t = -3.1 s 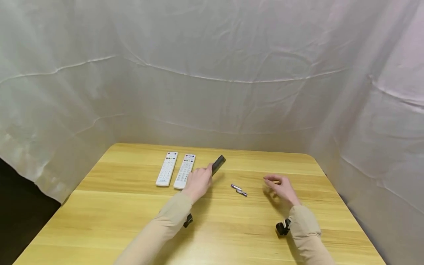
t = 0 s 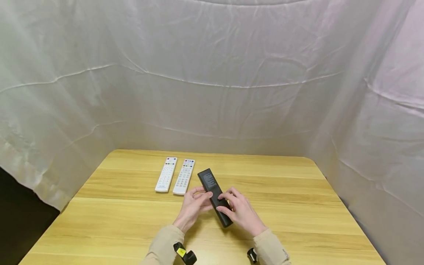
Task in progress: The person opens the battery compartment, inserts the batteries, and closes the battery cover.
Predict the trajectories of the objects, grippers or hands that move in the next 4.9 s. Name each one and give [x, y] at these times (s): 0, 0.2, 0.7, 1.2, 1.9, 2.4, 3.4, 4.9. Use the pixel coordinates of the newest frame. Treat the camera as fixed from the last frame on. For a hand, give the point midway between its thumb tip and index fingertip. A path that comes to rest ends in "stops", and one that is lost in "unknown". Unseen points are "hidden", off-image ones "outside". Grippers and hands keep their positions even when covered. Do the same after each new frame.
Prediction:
black battery cover: [223, 210] [223, 210] [224, 210] [224, 210] [225, 209] [224, 208] [224, 206] [253, 203]
right hand: [219, 204] [219, 204] [221, 205] [221, 206] [222, 207] [222, 208] [224, 206] [251, 201]

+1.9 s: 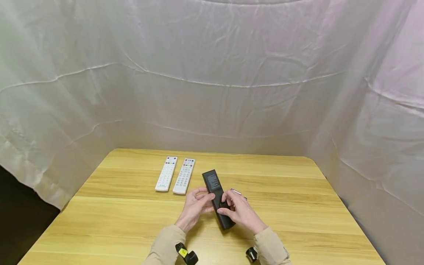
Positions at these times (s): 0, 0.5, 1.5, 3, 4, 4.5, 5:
black battery cover: [225, 208] [224, 208] [224, 206] [253, 203] [264, 202] [264, 202] hidden
right hand: [222, 206] [222, 208] [224, 206] [251, 200] [264, 197] [263, 197] [246, 198]

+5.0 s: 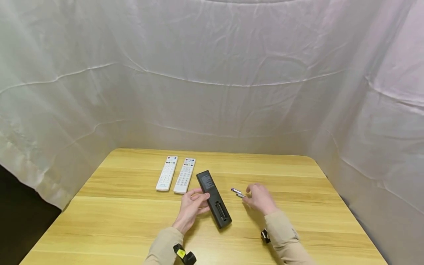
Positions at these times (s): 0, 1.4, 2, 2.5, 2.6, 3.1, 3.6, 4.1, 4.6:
blue and silver battery: [241, 196] [241, 198] [242, 196] [240, 193] [240, 192] [238, 186] [230, 192] [226, 203] [222, 202]
right hand: [247, 197] [246, 200] [242, 197] [239, 195] [239, 194] [239, 186] [234, 195] [228, 205] [225, 206]

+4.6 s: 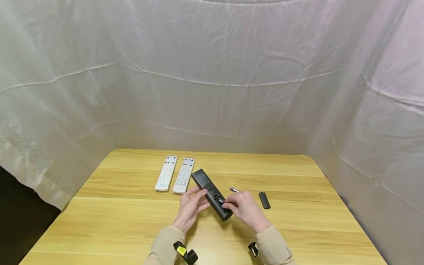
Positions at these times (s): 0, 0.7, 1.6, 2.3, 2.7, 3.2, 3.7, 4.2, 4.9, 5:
right hand: [224, 206] [224, 210] [226, 210] [228, 209] [227, 209] [228, 209] [236, 197] [238, 190] stops

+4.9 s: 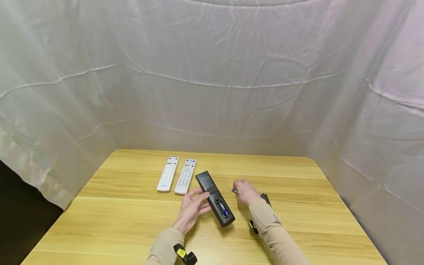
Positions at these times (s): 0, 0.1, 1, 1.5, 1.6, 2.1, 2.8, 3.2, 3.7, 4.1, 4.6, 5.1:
blue and silver battery: [236, 191] [236, 192] [235, 191] [236, 193] [237, 194] [235, 192] [230, 194] [223, 201] [223, 204] [223, 207] [220, 204] [217, 202]
right hand: [239, 193] [239, 193] [237, 192] [240, 197] [239, 197] [235, 194] [229, 195] [223, 202] stops

